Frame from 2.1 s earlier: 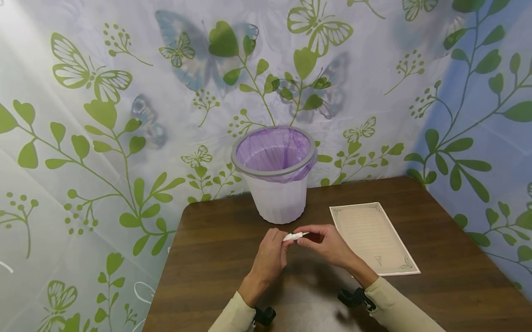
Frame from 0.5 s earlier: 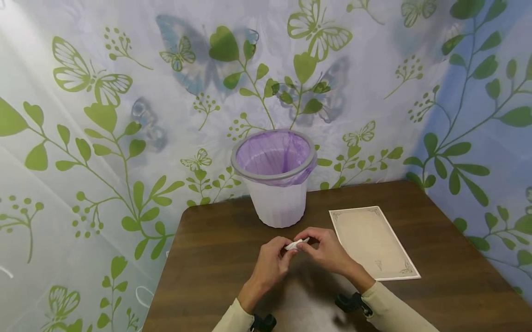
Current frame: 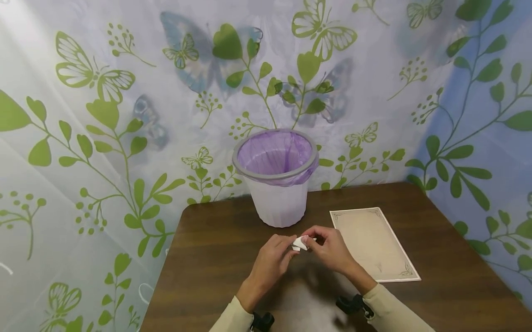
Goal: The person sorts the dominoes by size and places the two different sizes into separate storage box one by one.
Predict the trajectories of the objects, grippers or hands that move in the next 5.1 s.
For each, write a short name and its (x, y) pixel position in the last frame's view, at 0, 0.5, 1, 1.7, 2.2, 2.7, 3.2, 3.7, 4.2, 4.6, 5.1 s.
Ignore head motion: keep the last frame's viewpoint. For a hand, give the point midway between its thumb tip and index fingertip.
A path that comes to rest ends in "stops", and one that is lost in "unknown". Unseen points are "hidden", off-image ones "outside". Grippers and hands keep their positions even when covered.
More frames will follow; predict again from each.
crumpled white paper wad: (300, 243) (295, 241) (293, 242) (295, 242) (296, 241) (293, 238) (294, 240) (294, 240) (294, 235) (292, 231) (289, 217)
left hand: (301, 247) (298, 242) (294, 242) (295, 244) (296, 243) (294, 238) (294, 238) (295, 239) (292, 237) (290, 232) (288, 218)
right hand: (306, 240) (304, 237) (302, 242) (304, 244) (305, 242) (303, 238) (302, 240) (302, 240) (302, 235) (300, 230) (297, 215)

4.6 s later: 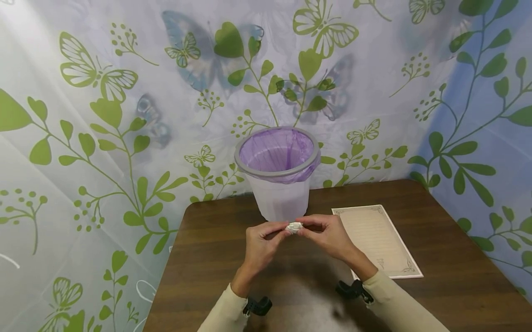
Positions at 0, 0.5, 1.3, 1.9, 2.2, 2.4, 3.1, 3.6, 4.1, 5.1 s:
crumpled white paper wad: (293, 228) (291, 214) (283, 161) (279, 149) (278, 151) hidden hidden hidden hidden hidden
left hand: (292, 230) (290, 215) (282, 164) (278, 150) (277, 153) (278, 155) (276, 165) (285, 195) (307, 220) (344, 234)
right hand: (302, 227) (298, 213) (291, 161) (285, 148) (284, 150) (284, 152) (302, 155) (333, 171) (358, 188) (380, 200)

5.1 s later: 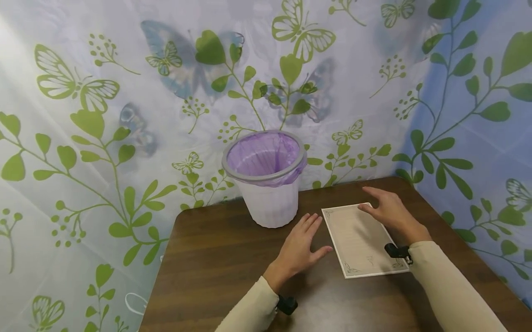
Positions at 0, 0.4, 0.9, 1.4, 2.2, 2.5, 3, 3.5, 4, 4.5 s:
beige lined letter paper with ornate border: (362, 240) (362, 240) (362, 240) (362, 240) (362, 239) (363, 239) (361, 238) (360, 236) (356, 233) (348, 227)
left hand: (331, 234) (347, 244) (354, 257) (354, 264) (352, 267) (352, 267) (352, 269) (352, 268) (344, 254) (326, 237)
right hand: (366, 198) (369, 202) (369, 208) (369, 212) (368, 214) (368, 213) (367, 210) (367, 205) (371, 199) (371, 195)

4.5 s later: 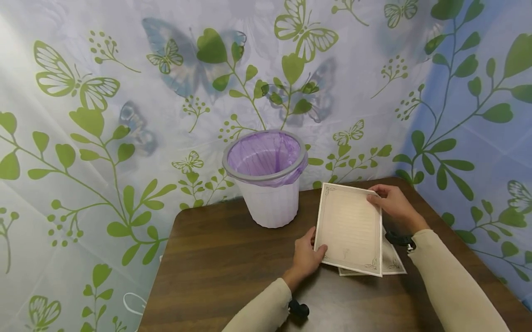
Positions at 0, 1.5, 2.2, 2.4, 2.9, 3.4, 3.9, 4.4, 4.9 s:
beige lined letter paper with ornate border: (350, 228) (316, 241) (299, 243) (296, 241) (288, 236) (279, 236) (266, 229) (265, 233) (278, 241)
left hand: (326, 237) (289, 252) (277, 260) (274, 259) (269, 255) (267, 248) (267, 243) (266, 235) (269, 238)
right hand: (372, 196) (349, 208) (329, 206) (324, 203) (314, 204) (297, 231) (288, 253) (286, 253) (295, 231)

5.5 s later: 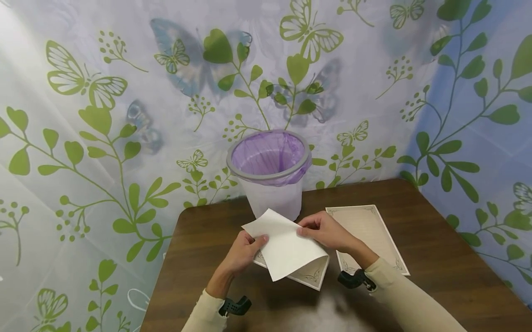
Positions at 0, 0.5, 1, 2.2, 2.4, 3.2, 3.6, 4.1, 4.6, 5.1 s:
beige lined letter paper with ornate border: (285, 243) (290, 242) (297, 250) (294, 248) (295, 251) (292, 252) (289, 246) (289, 242) (288, 246) (286, 237)
left hand: (273, 237) (271, 235) (283, 241) (286, 249) (287, 249) (285, 247) (281, 240) (282, 237) (283, 239) (278, 236)

